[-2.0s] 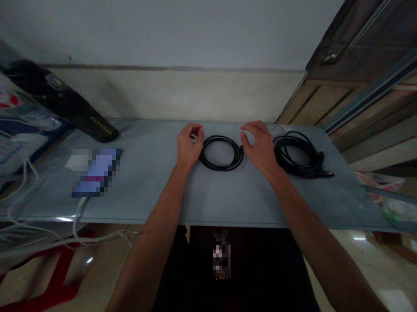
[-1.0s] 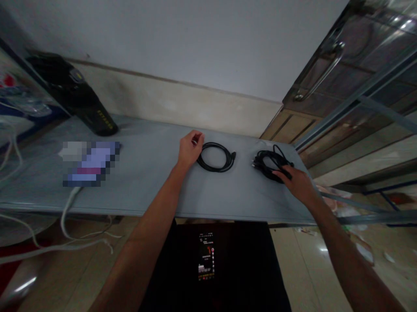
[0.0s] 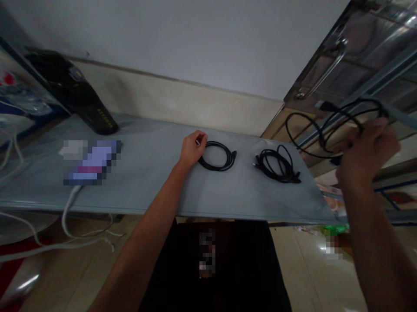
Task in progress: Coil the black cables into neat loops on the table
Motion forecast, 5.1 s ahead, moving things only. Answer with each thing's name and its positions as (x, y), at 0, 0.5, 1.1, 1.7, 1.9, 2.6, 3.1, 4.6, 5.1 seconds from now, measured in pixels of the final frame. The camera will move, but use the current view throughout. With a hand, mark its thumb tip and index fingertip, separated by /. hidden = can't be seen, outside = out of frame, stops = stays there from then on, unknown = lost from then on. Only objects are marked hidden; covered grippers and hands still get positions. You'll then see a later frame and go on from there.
black cable: (334, 128) (274, 129) (215, 130) (223, 128) (228, 127) (226, 129) (229, 130) (228, 121) (226, 122)
left hand: (207, 137)/(207, 140) (213, 136)/(209, 135) (210, 135)/(213, 139) (206, 129)/(208, 135) (200, 124)/(204, 133) (217, 133)/(215, 139) (208, 127)/(212, 133) (171, 117)/(175, 121) (154, 124)/(156, 133)

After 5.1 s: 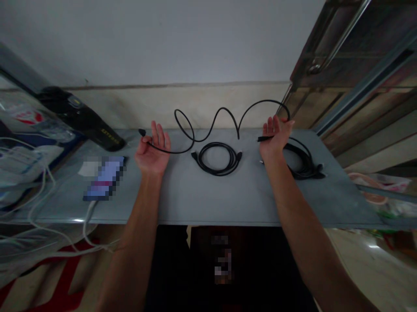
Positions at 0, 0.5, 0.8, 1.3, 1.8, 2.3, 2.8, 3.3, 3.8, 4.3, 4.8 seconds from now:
black cable: (218, 121) (215, 120) (213, 124) (186, 137) (184, 137) (177, 139) (189, 139) (194, 138) (198, 136) (200, 141) (209, 142)
left hand: (147, 136)/(150, 144) (141, 136)/(144, 140) (154, 130)/(168, 131) (168, 130)/(179, 126) (175, 127)/(181, 131) (131, 134)/(158, 154) (170, 131)/(180, 143) (188, 127)/(194, 137) (198, 139)/(201, 143) (196, 135)/(202, 144) (202, 144)/(197, 146)
right hand: (294, 122)/(281, 121) (286, 127)/(279, 126) (272, 118)/(263, 120) (203, 155)/(198, 153) (201, 159)/(197, 159) (201, 155)/(207, 138) (206, 151)/(207, 140) (210, 149)/(209, 141) (215, 139)/(213, 140) (218, 136)/(216, 141) (226, 138)/(228, 141)

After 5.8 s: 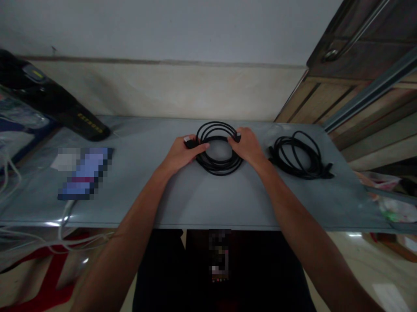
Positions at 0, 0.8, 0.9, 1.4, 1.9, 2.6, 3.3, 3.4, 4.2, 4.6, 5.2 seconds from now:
black cable: (300, 154) (300, 154) (300, 154) (300, 154) (300, 154) (296, 153) outside hidden (303, 274) (286, 261) (297, 213)
left hand: (209, 145)/(200, 148) (201, 148)/(204, 135) (201, 147)/(203, 135) (204, 143)/(202, 137) (191, 131)/(192, 133) (184, 132)/(186, 135) (188, 135)/(191, 137) (193, 137)/(194, 136) (200, 263)/(219, 244) outside/(39, 258) (172, 228)/(175, 239)
right hand: (229, 138)/(232, 137) (224, 142)/(223, 134) (224, 142)/(222, 136) (224, 141)/(223, 138) (223, 136)/(226, 130) (287, 171)/(290, 173) outside unknown

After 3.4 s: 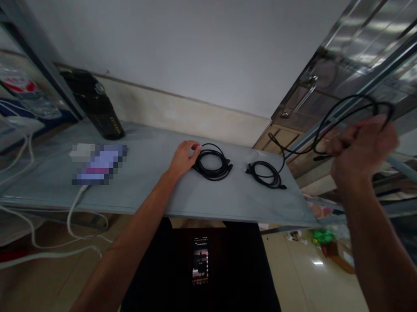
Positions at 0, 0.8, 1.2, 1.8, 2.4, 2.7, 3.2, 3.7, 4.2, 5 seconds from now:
black cable: (336, 128) (258, 195) (252, 186) (260, 191) (218, 203) (223, 190) (219, 153) (212, 159) stops
left hand: (201, 148)/(200, 147) (217, 200)/(221, 203) (126, 181)/(129, 194) (190, 199)/(192, 205) (221, 197)/(221, 195) (224, 182)/(227, 184) (218, 152)/(211, 153) (200, 159)/(196, 157) (212, 166)/(212, 152) (219, 179)/(215, 171)
right hand: (381, 111)/(360, 129) (298, 194)/(272, 194) (373, 193)/(344, 196) unknown

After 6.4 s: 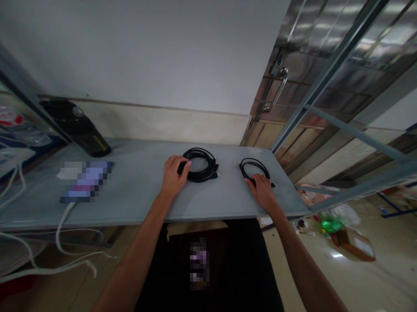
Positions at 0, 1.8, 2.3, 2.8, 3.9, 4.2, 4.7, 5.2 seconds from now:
black cable: (255, 172) (234, 153) (281, 149) (277, 151) (198, 164) (198, 168) (197, 162) (196, 163)
left hand: (190, 163)/(189, 163) (179, 157)/(185, 168) (177, 157)/(183, 167) (177, 157)/(183, 167) (190, 165)/(189, 162) (184, 160)/(185, 163) (180, 161)/(183, 163) (188, 163)/(188, 165)
right hand: (247, 179)/(249, 181) (283, 133)/(272, 142) outside outside (192, 186)/(187, 175) (186, 192)/(189, 178) (197, 185)/(186, 176) (208, 180)/(197, 175)

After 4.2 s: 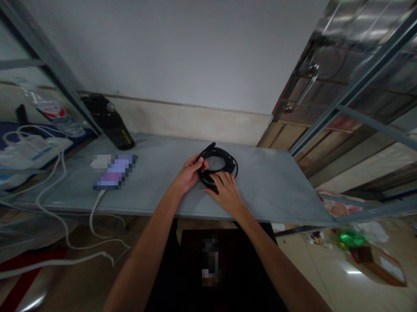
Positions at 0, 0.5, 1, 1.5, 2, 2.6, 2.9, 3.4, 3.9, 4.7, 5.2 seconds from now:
left hand: (205, 157)/(205, 160) (202, 158)/(204, 160) (208, 161)/(207, 162) (203, 163)/(199, 159) (205, 163)/(199, 153) (211, 164)/(205, 150) (223, 180)/(221, 169) (222, 179)/(218, 172) (206, 159)/(205, 161) (201, 158)/(202, 159) (201, 158)/(202, 159)
right hand: (204, 189)/(207, 176) (215, 183)/(205, 173) (226, 179)/(216, 173) (231, 175)/(220, 167) (234, 162)/(237, 157) (237, 160)/(235, 159) (238, 160)/(235, 159) (237, 159)/(235, 159) (238, 158)/(237, 159) stops

